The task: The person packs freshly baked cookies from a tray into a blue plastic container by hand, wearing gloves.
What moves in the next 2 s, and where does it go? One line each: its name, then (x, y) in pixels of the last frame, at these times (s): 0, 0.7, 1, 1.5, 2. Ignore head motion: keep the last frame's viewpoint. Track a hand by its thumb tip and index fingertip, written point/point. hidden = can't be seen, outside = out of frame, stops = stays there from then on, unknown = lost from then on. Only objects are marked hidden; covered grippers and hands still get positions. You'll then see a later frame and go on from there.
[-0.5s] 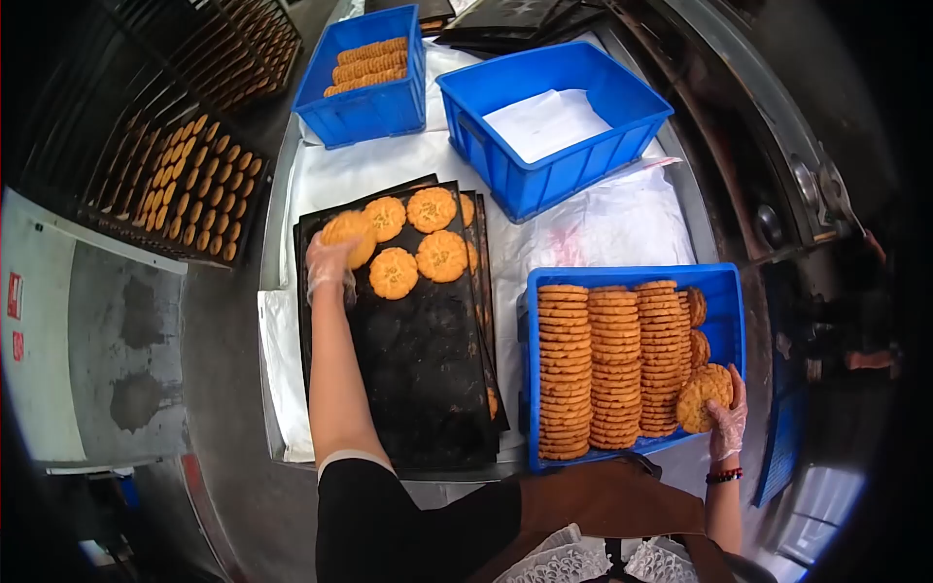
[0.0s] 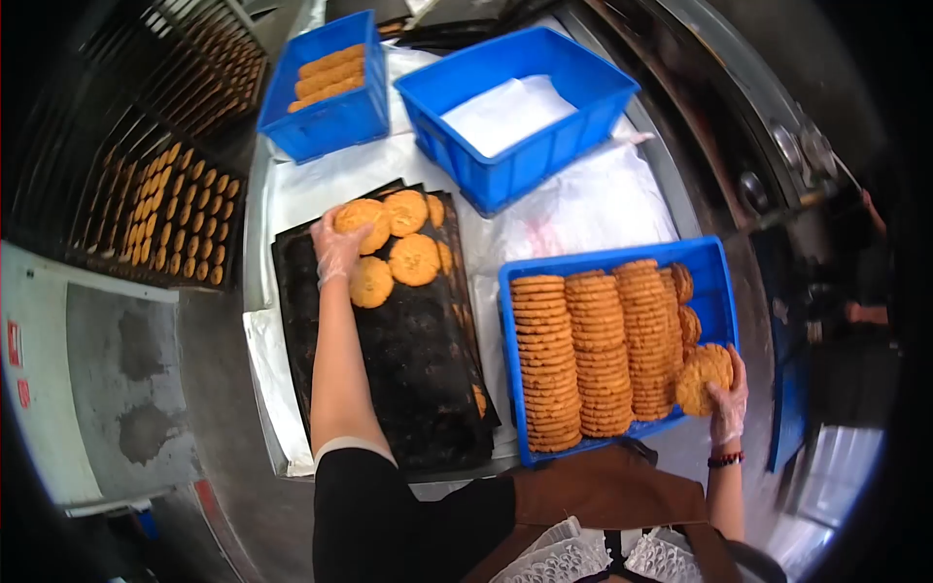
stack of round golden cookies: (360, 226) (360, 288) (370, 292) (477, 310) (730, 349)
left hand: (371, 228)/(339, 209) (356, 281)/(350, 272) (369, 282)/(344, 272) (496, 310)/(418, 283) (717, 362)/(741, 325)
right hand: (709, 383)/(726, 342) (697, 379)/(714, 332) (692, 384)/(705, 335) (700, 393)/(698, 366) (710, 393)/(705, 368)

